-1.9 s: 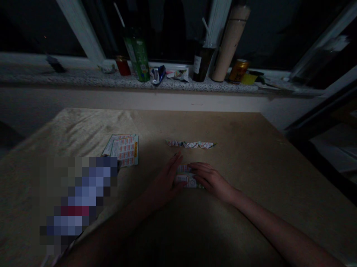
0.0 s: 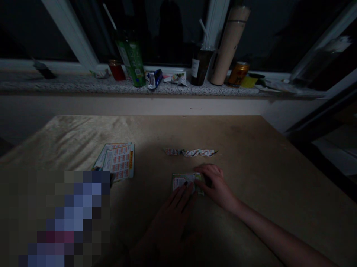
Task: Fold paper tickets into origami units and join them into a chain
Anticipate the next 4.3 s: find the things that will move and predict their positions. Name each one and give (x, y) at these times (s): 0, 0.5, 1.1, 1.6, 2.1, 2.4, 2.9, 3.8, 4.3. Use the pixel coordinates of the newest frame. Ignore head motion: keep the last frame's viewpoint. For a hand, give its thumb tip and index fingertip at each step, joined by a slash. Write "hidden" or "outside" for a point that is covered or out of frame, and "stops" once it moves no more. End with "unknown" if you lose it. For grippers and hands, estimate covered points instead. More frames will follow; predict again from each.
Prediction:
left hand: (197, 234)/(199, 194) (197, 236)/(198, 195) (196, 233)/(197, 195) (197, 233)/(197, 195) (196, 235)/(198, 195) (200, 234)/(195, 195) (199, 236)/(193, 197) (196, 242)/(187, 201) (191, 242)/(183, 203)
right hand: (197, 181)/(194, 172) (196, 185)/(192, 175) (196, 184)/(192, 175) (196, 183)/(194, 174) (197, 183)/(194, 175) (205, 221)/(193, 198) (208, 228)/(193, 201) (197, 227)/(187, 200) (196, 229)/(182, 204)

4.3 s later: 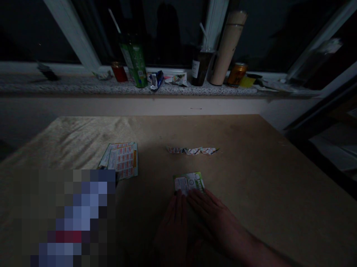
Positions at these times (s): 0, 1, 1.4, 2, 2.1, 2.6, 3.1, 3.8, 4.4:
green and white paper ticket: (189, 184) (189, 184) (192, 187) (193, 184) (192, 185) (196, 188) (197, 188) (196, 187) (195, 180)
left hand: (196, 235)/(187, 199) (199, 238)/(187, 200) (193, 222)/(183, 192) (183, 195)/(185, 177) (186, 194)/(186, 176) (196, 205)/(193, 178) (193, 203)/(193, 180) (189, 200)/(193, 189) (193, 218)/(206, 192)
right hand: (201, 222)/(187, 199) (207, 217)/(198, 194) (209, 225)/(197, 203) (209, 230)/(190, 210) (209, 208)/(195, 192) (203, 206)/(192, 177) (203, 205)/(193, 178) (203, 202)/(192, 181) (206, 187)/(194, 182)

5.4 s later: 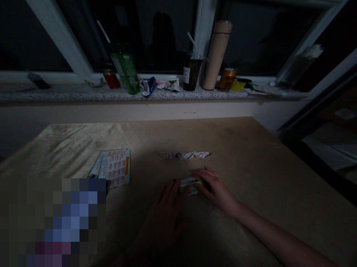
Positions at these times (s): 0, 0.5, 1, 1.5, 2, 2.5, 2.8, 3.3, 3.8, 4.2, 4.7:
left hand: (186, 217)/(189, 189) (195, 233)/(194, 197) (194, 231)/(195, 195) (193, 229)/(194, 193) (193, 228)/(194, 191) (193, 229)/(194, 190) (193, 228)/(195, 190) (194, 229)/(194, 191) (195, 229)/(194, 190) (196, 230)/(193, 192) (200, 228)/(193, 189)
right hand: (196, 186)/(191, 174) (195, 187)/(189, 176) (193, 187)/(191, 180) (194, 187)/(189, 181) (194, 186)/(188, 182) (195, 187)/(188, 181) (194, 186)/(188, 182) (196, 186)/(189, 180) (195, 186)/(189, 181) (196, 203)/(186, 186) (201, 225)/(190, 192)

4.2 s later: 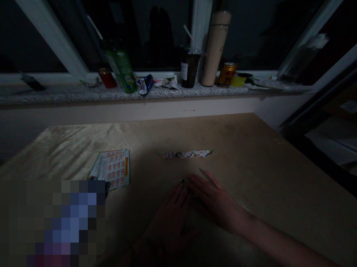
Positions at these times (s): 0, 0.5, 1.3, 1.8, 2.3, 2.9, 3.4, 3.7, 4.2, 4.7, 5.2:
green and white paper ticket: (188, 185) (190, 184) (191, 185) (190, 187) (185, 188) (186, 189) (189, 189) (189, 189) (190, 189) (191, 189) (190, 192)
left hand: (198, 230)/(194, 192) (202, 228)/(194, 189) (194, 226)/(193, 190) (190, 232)/(190, 194) unknown
right hand: (197, 203)/(187, 185) (202, 225)/(191, 192) (203, 216)/(190, 196) (203, 202)/(193, 198) (197, 208)/(186, 188) (199, 215)/(187, 188) (204, 229)/(189, 198) (204, 220)/(189, 197) (211, 209)/(200, 197) (199, 196)/(191, 182) (196, 202)/(187, 184)

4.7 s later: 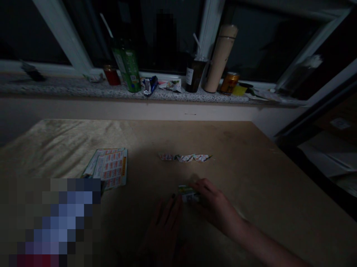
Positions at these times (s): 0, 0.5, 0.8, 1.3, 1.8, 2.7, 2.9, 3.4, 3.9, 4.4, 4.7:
green and white paper ticket: (189, 194) (187, 197) (187, 195) (188, 195) (190, 197) (186, 192) (185, 192) (186, 192) (182, 191) stops
left hand: (183, 236)/(186, 205) (177, 223)/(177, 192) (176, 219)/(185, 197) (176, 230)/(189, 205) (178, 233)/(188, 207) (180, 236)/(188, 206) (181, 240)/(189, 206) (184, 240)/(189, 203) (182, 247)/(190, 204) (183, 244)/(189, 203) (186, 244)/(190, 204)
right hand: (196, 201)/(189, 187) (193, 207)/(186, 188) (194, 203)/(188, 191) (198, 207)/(191, 205) (202, 214)/(196, 212) (202, 204)/(191, 196) (202, 205)/(191, 195) (202, 206)/(195, 199) (188, 195)/(193, 194) (186, 186)/(189, 186) (184, 186)/(189, 183)

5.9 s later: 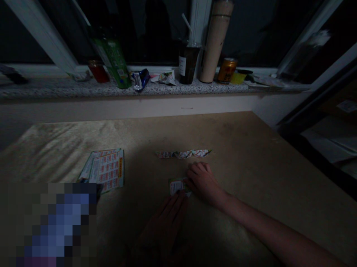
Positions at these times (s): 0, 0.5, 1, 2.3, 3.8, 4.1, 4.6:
left hand: (189, 240)/(191, 200) (187, 238)/(190, 201) (187, 236)/(186, 199) (186, 243)/(190, 203) (183, 240)/(189, 201) (183, 239)/(188, 203) (185, 234)/(190, 197)

